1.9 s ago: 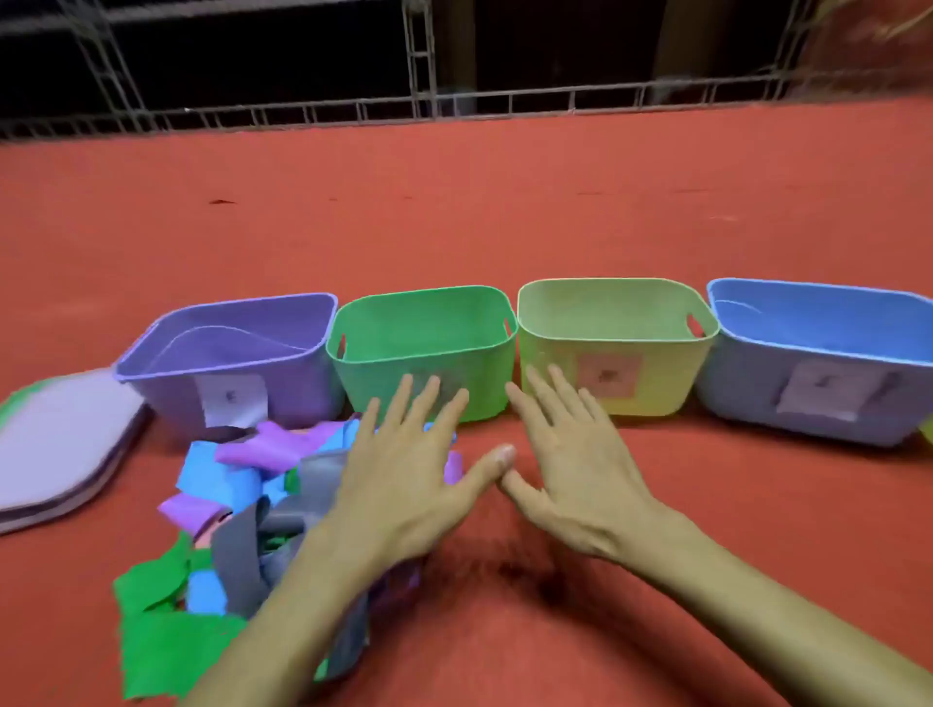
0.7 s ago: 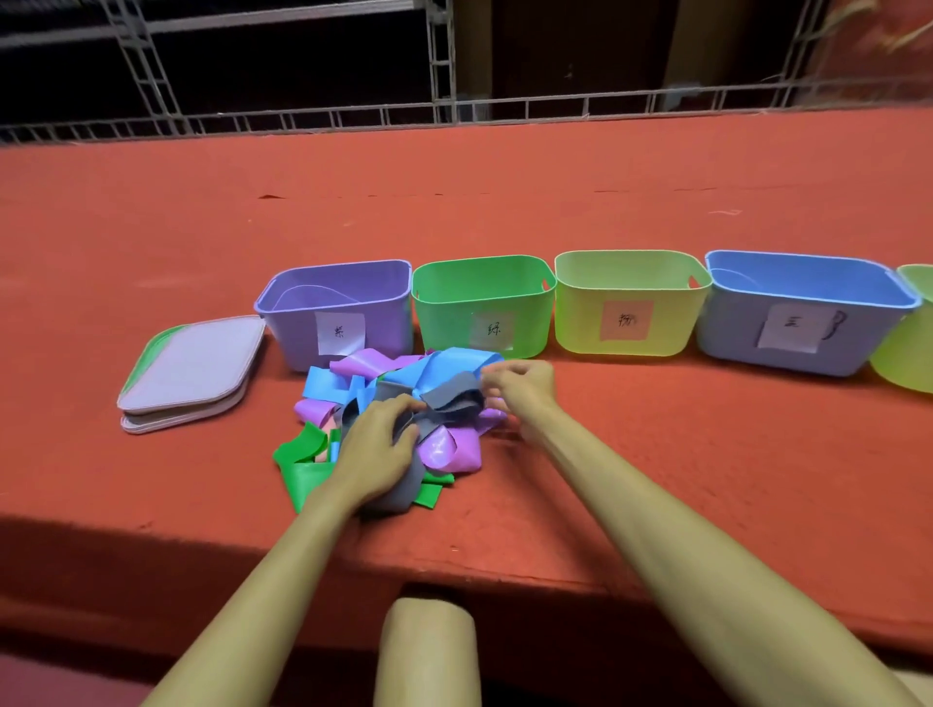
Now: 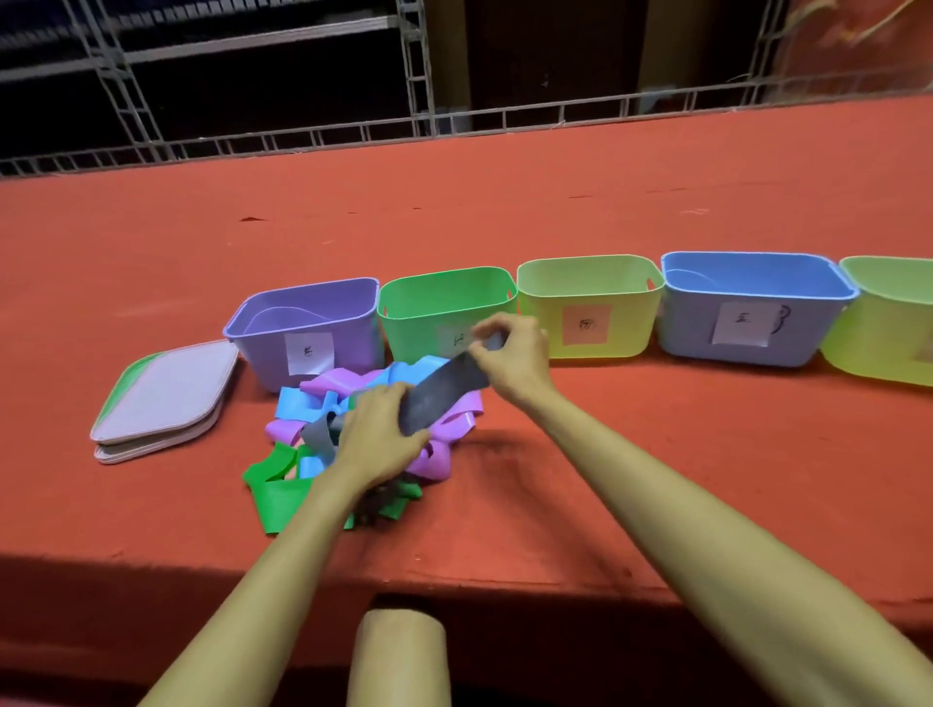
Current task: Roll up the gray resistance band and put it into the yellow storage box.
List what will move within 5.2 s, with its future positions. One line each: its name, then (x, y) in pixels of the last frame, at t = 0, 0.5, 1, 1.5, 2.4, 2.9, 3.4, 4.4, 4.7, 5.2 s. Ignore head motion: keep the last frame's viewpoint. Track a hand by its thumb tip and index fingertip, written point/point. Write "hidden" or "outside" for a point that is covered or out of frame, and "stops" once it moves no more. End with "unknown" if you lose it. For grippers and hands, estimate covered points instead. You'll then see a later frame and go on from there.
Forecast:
gray resistance band: (445, 386) (584, 281) (642, 285) (638, 347) (588, 475) stops
left hand: (424, 433)/(415, 408) (580, 316)/(568, 316) (630, 436)/(618, 440) (621, 488)/(601, 508) (569, 356)/(579, 375) (572, 365)/(580, 378) (576, 371)/(579, 377) (580, 387)/(578, 380) stops
right hand: (478, 349)/(472, 337) (602, 247)/(594, 205) (641, 170)/(655, 180) (656, 218)/(661, 223) (582, 371)/(581, 370) (582, 375)/(580, 368) (586, 373)/(584, 369) (589, 388)/(590, 377) (588, 392)/(588, 380) (594, 380)/(592, 382)

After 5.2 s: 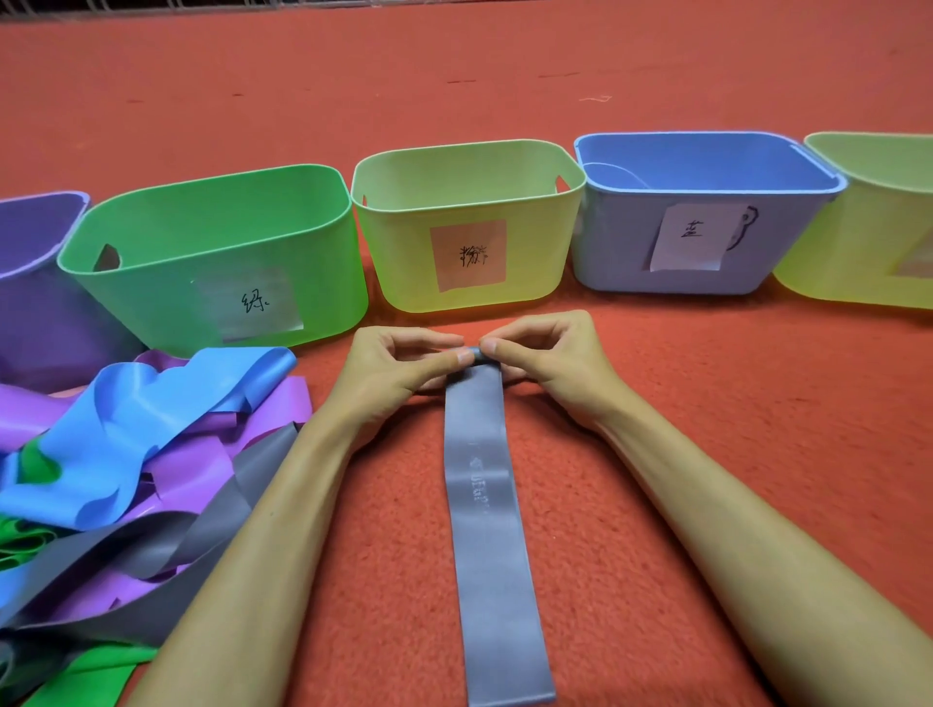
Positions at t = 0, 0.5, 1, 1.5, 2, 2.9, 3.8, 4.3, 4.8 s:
gray resistance band: (488, 518) (487, 508) (487, 502) (484, 496) (483, 482) (482, 462) (480, 445) (483, 437) (479, 431)
left hand: (466, 356)/(464, 345) (465, 368)/(462, 349) (469, 361)/(465, 348) (461, 374)/(458, 352) (463, 353)/(467, 359) (463, 362)/(468, 358) (464, 372)/(466, 357) (469, 363)/(472, 364) (465, 379)/(464, 355)
right hand: (489, 346)/(486, 348) (487, 362)/(485, 346) (485, 355)/(483, 348) (481, 359)/(481, 351) (486, 361)/(486, 350) (488, 369)/(485, 348) (490, 364)/(485, 350) (491, 369)/(489, 354) (491, 361)/(487, 360)

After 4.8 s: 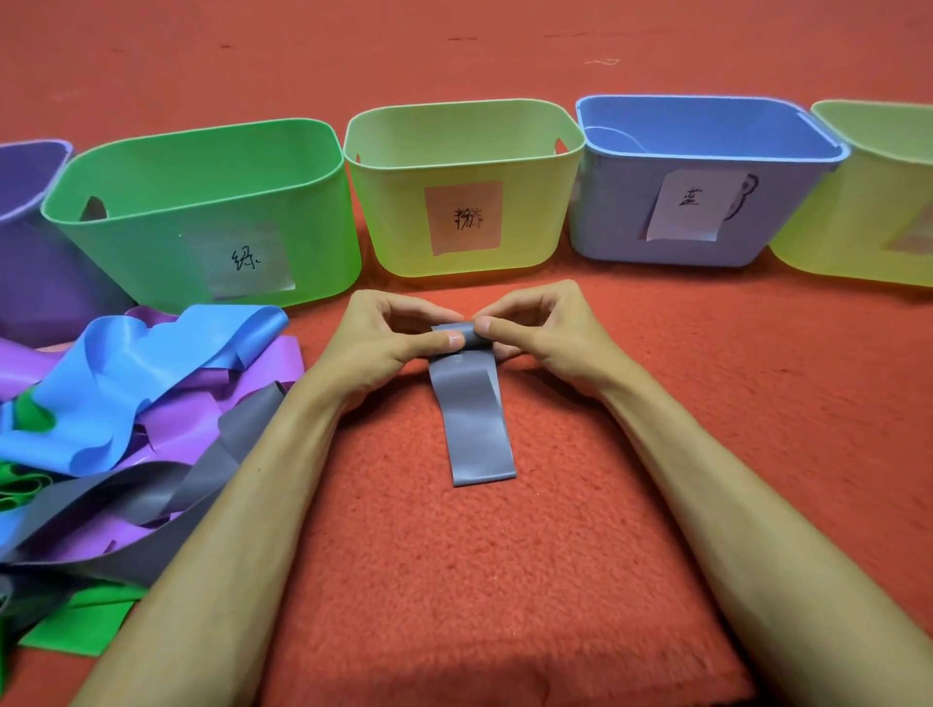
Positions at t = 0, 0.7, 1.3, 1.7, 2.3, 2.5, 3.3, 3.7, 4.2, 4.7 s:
gray resistance band: (469, 395) (469, 386) (467, 377) (464, 369) (465, 360) (466, 360) (459, 344) (462, 339) (465, 321) (494, 289)
left hand: (456, 343)/(456, 320) (463, 340)/(460, 322) (456, 341)/(458, 322) (458, 349)/(457, 318) (459, 337)/(462, 322) (464, 344)/(464, 324) (458, 332)/(458, 315) (453, 325)/(460, 319) (466, 341)/(468, 324) (494, 325)/(480, 293)
right hand: (483, 326)/(479, 326) (481, 326)/(478, 328) (483, 323)/(479, 315) (479, 331)/(477, 326) (479, 335)/(476, 318) (482, 328)/(477, 330) (485, 321)/(479, 321) (487, 340)/(479, 309) (482, 336)/(477, 313) (506, 318)/(507, 287)

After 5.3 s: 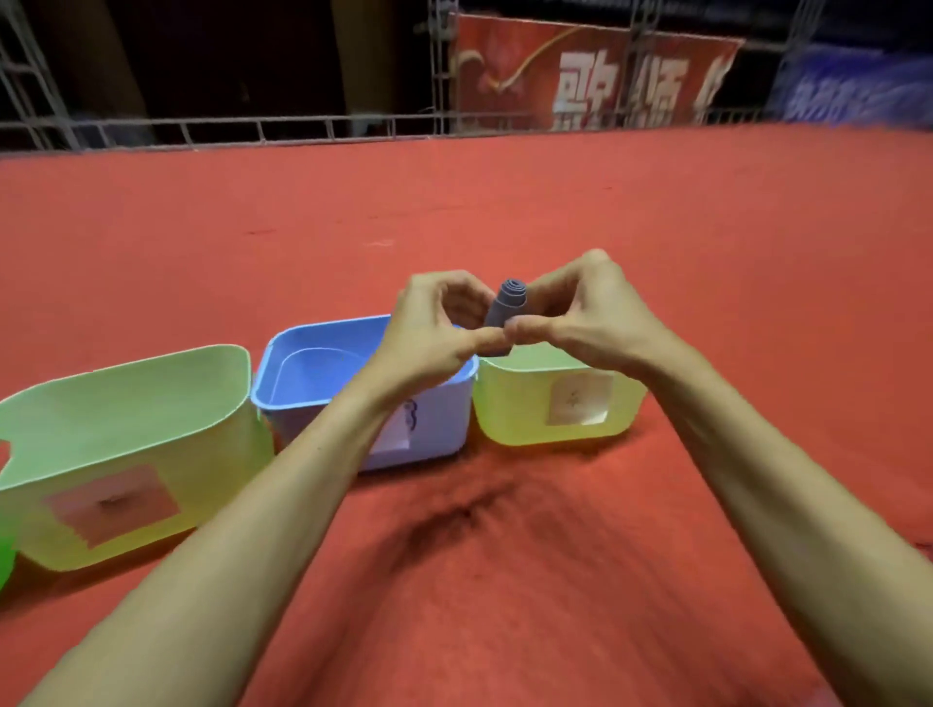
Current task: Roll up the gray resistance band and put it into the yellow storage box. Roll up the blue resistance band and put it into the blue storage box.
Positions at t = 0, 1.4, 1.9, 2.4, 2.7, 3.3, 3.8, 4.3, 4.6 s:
gray resistance band: (504, 309) (512, 354) hidden hidden hidden hidden hidden hidden hidden
left hand: (505, 346)/(494, 320) (499, 355)/(501, 334) (476, 323)/(484, 320) (359, 360)/(367, 363) outside outside outside outside outside
right hand: (511, 328)/(515, 329) (513, 376)/(509, 362) (486, 346)/(485, 348) (439, 299)/(448, 300) outside outside outside (69, 525)/(78, 555) (261, 568)/(259, 627)

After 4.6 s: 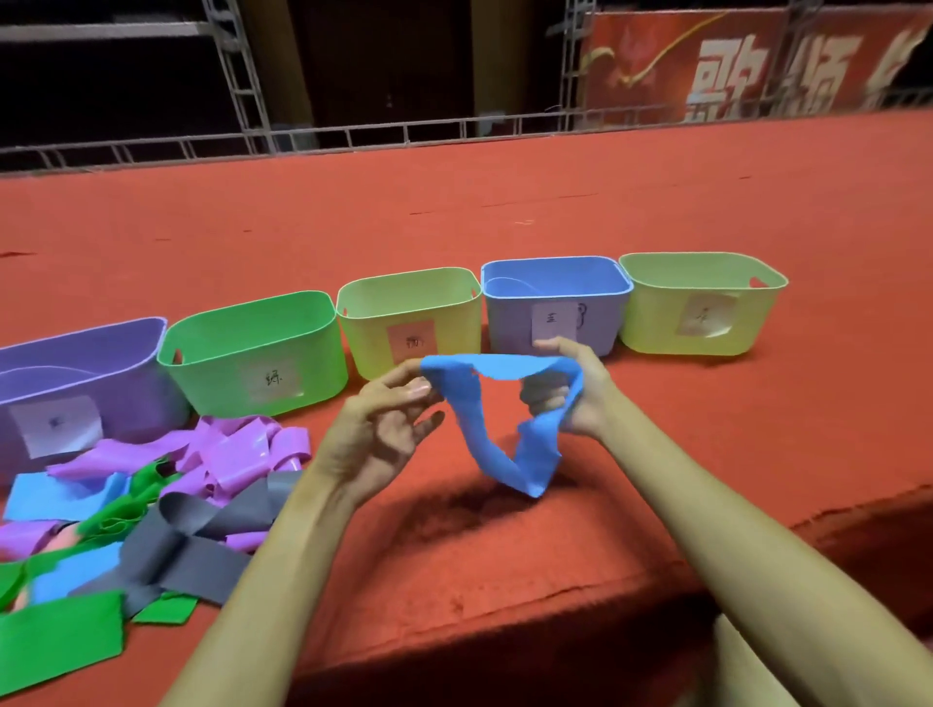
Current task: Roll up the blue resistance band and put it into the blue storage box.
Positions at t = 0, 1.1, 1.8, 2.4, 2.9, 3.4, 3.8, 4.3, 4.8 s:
blue resistance band: (506, 408) (444, 420) (430, 330) (434, 438) (441, 463) (445, 473) stops
left hand: (435, 392)/(447, 371) (400, 362)/(388, 336) (417, 456)/(419, 451) (429, 575)/(431, 583) (399, 398)/(397, 387) (404, 361)/(410, 370) stops
right hand: (529, 347)/(533, 368) (383, 333)/(385, 330) (412, 207)/(408, 203) (416, 341)/(416, 339) (417, 363)/(417, 359) (415, 369)/(415, 365) stops

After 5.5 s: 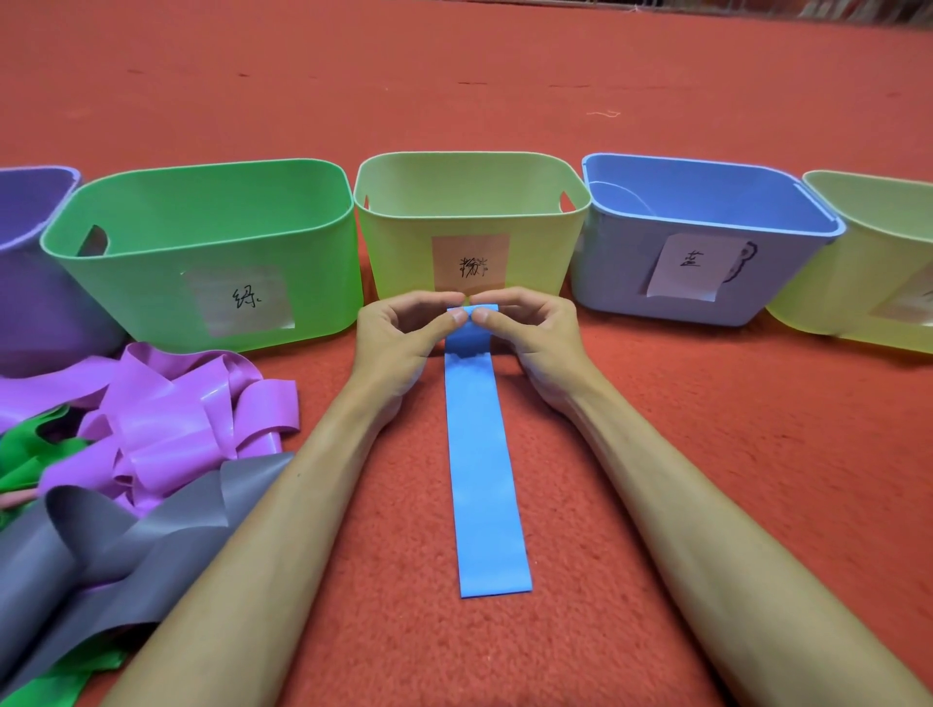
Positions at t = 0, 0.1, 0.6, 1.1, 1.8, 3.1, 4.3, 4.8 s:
blue resistance band: (480, 449) (480, 448) (480, 449) (480, 451) (480, 449) (477, 444) (473, 432) (476, 426)

